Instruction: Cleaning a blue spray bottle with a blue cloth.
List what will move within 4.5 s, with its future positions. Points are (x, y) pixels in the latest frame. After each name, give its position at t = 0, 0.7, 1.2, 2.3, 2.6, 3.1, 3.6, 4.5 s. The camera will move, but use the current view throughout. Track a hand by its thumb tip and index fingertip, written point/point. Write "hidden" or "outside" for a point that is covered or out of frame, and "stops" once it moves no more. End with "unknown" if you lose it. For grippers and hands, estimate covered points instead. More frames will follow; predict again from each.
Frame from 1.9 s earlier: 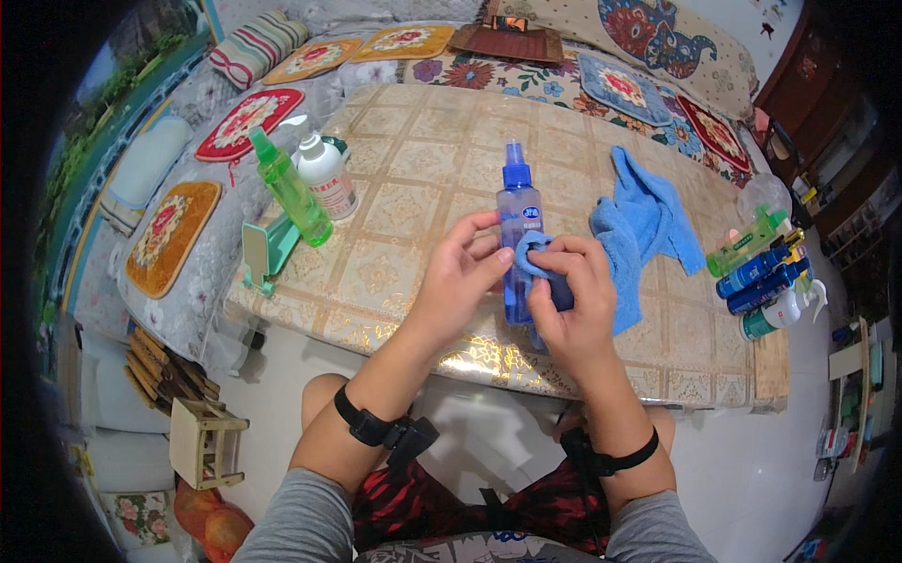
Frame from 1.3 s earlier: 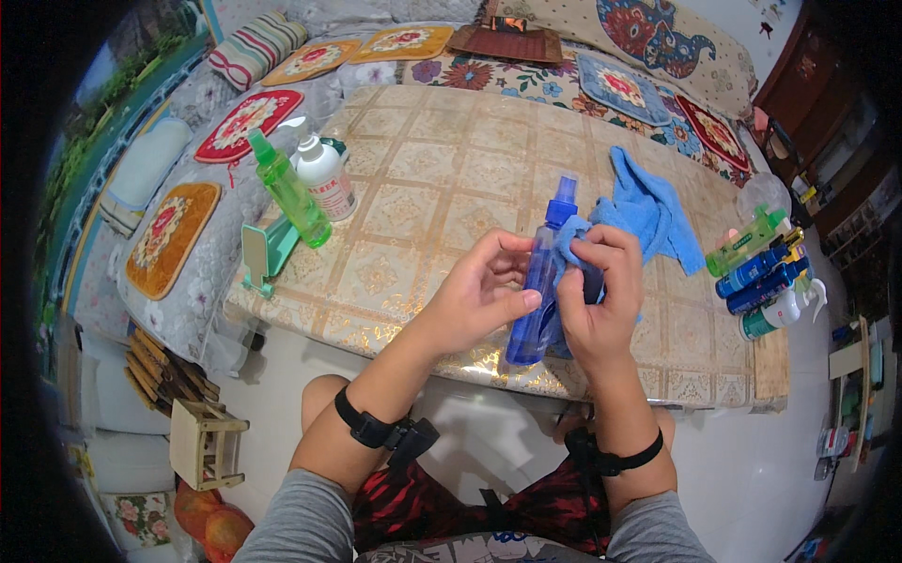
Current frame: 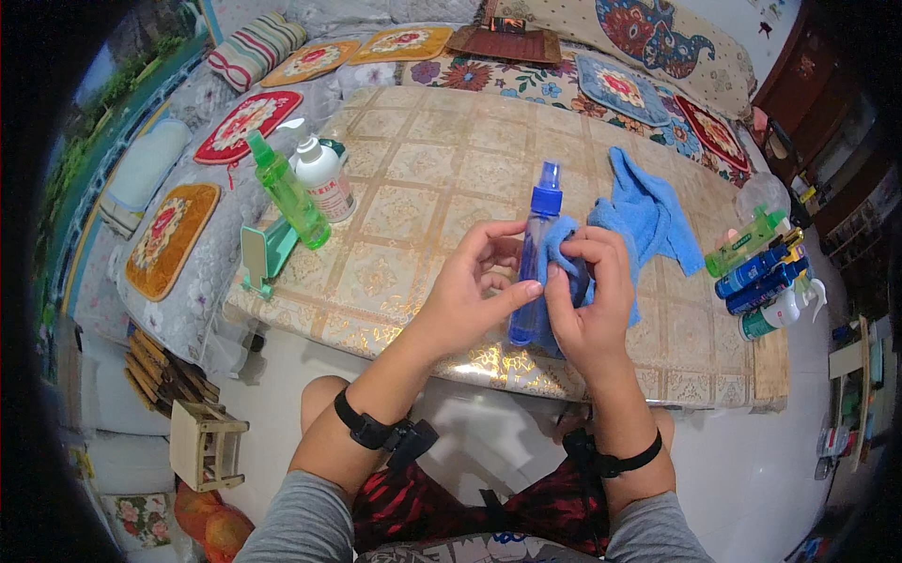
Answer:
blue spray bottle: (536, 258) (500, 223) (475, 212) (512, 231) (529, 248) (545, 276) (551, 289) (558, 294)
left hand: (538, 287)/(526, 222) (509, 247)/(483, 192) (479, 220)/(452, 184) (508, 245)/(490, 198) (524, 263)/(514, 213) (538, 301)/(539, 247) (541, 317)/(547, 261) (549, 322)/(558, 268)
right hand: (556, 264)/(567, 244) (528, 282)/(535, 261) (512, 296)/(515, 276) (530, 282)/(534, 263) (544, 272)/(552, 254) (572, 257)/(582, 243) (587, 251)/(599, 238) (604, 244)/(615, 234)

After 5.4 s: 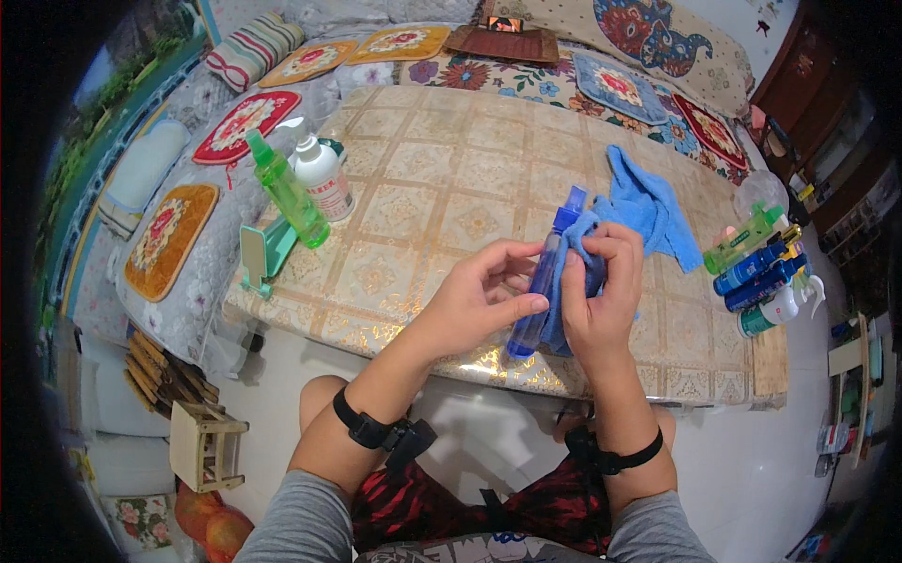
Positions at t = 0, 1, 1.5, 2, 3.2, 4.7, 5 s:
blue spray bottle: (544, 276) (519, 240) (489, 212) (495, 217) (548, 283) stops
blue cloth: (631, 222) (626, 235) (619, 237) (620, 237) (634, 221) stops
left hand: (542, 303)/(544, 245) (524, 264)/(507, 214) (495, 232)/(469, 192) (490, 232)/(475, 196) (543, 311)/(546, 255) (541, 315)/(548, 266) (544, 315)/(545, 254)
right hand: (571, 253)/(585, 240) (536, 275)/(547, 257) (517, 293)/(525, 271) (523, 292)/(528, 273) (557, 258)/(566, 238) (557, 250)/(564, 234) (564, 247)/(571, 233)

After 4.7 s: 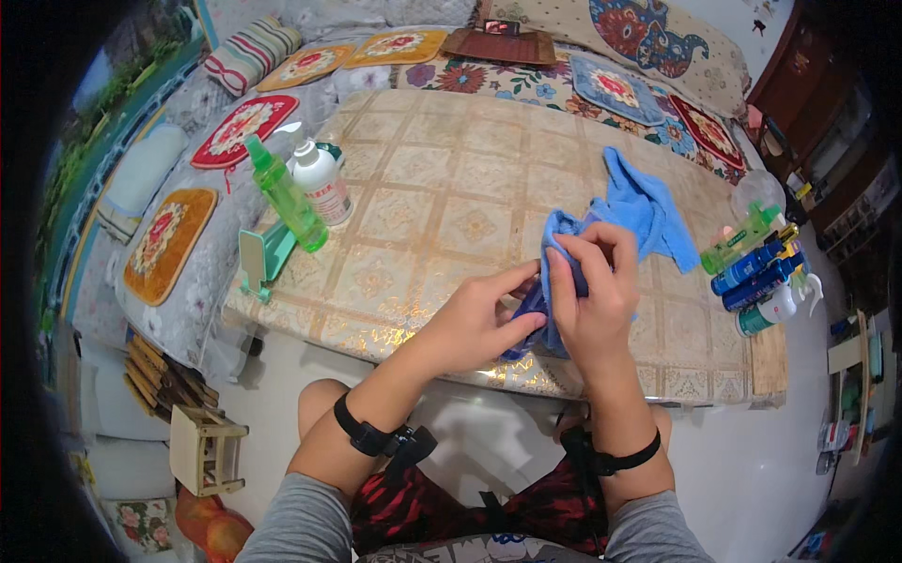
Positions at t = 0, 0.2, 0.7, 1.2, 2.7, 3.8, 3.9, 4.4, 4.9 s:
left hand: (538, 317)/(545, 268) (541, 317)/(543, 256) (527, 307)/(533, 248) (520, 305)/(535, 249) (533, 314)/(541, 259) (528, 304)/(528, 240) (528, 304)/(528, 241) (530, 303)/(530, 240) (527, 313)/(534, 288)
right hand: (554, 252)/(561, 237) (561, 249)/(567, 235) (569, 247)/(575, 233) (581, 241)/(587, 233) (549, 255)/(555, 232) (574, 248)/(583, 230) (573, 248)/(582, 230) (551, 260)/(555, 236) (536, 269)/(534, 243)

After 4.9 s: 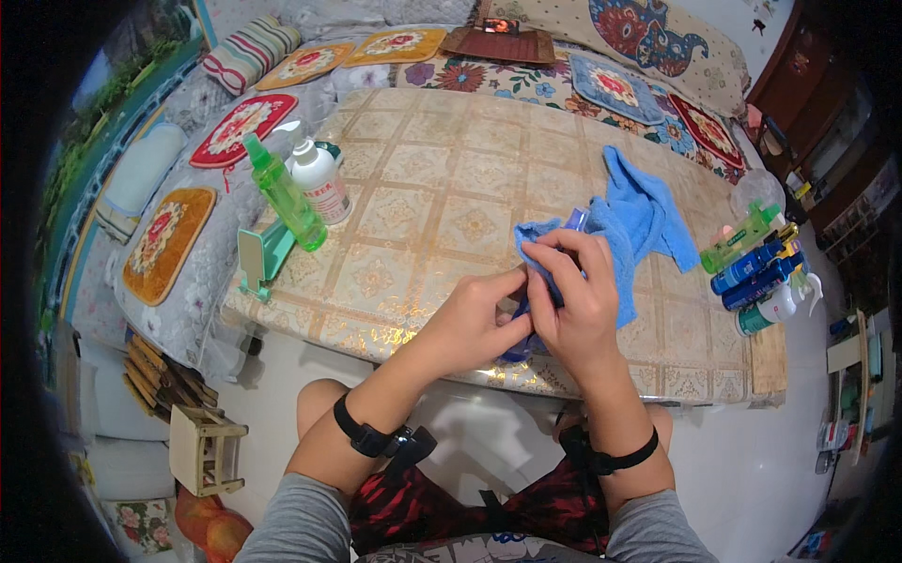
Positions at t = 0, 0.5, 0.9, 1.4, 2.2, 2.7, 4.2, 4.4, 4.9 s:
blue spray bottle: (540, 287) (533, 282) (530, 256) (510, 232) (500, 229) (513, 235) (532, 273) stops
left hand: (527, 313)/(533, 288) (526, 305)/(534, 270) (510, 293)/(526, 251) (500, 261)/(491, 209) (482, 240)/(495, 216) (499, 255)/(507, 221) (530, 302)/(534, 232) (536, 305)/(535, 232) (533, 309)/(537, 237)
right hand: (536, 268)/(533, 242) (529, 274)/(525, 248) (517, 281)/(513, 253) (510, 290)/(503, 263) (506, 295)/(500, 267) (520, 278)/(517, 254) (567, 247)/(572, 232) (569, 245)/(576, 231) (563, 250)/(571, 237)

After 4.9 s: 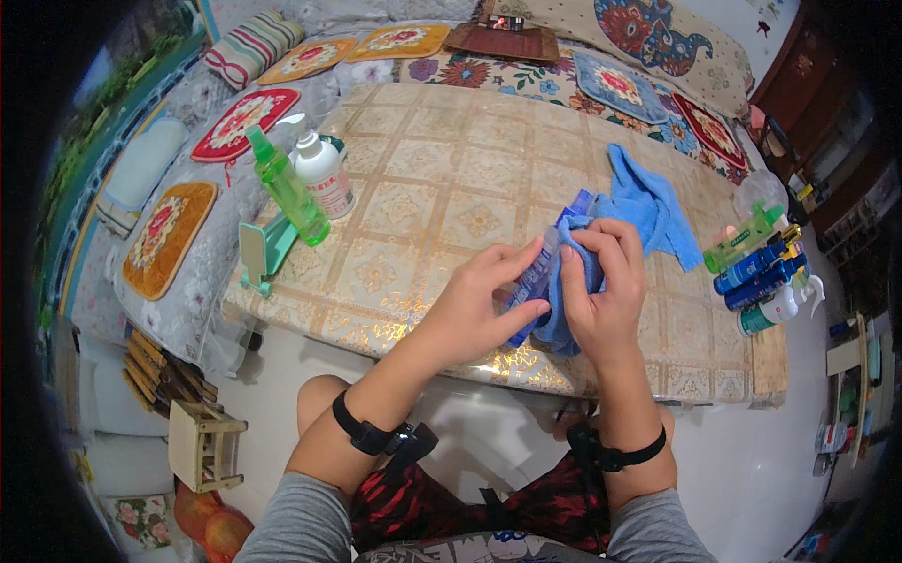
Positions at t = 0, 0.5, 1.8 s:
blue spray bottle: (540, 272) (542, 264) (520, 238)
left hand: (538, 306)/(543, 234) (542, 301)/(540, 228) (527, 282)/(510, 205)
right hand: (570, 247)/(577, 234) (574, 241)/(582, 228) (537, 263)/(533, 231)

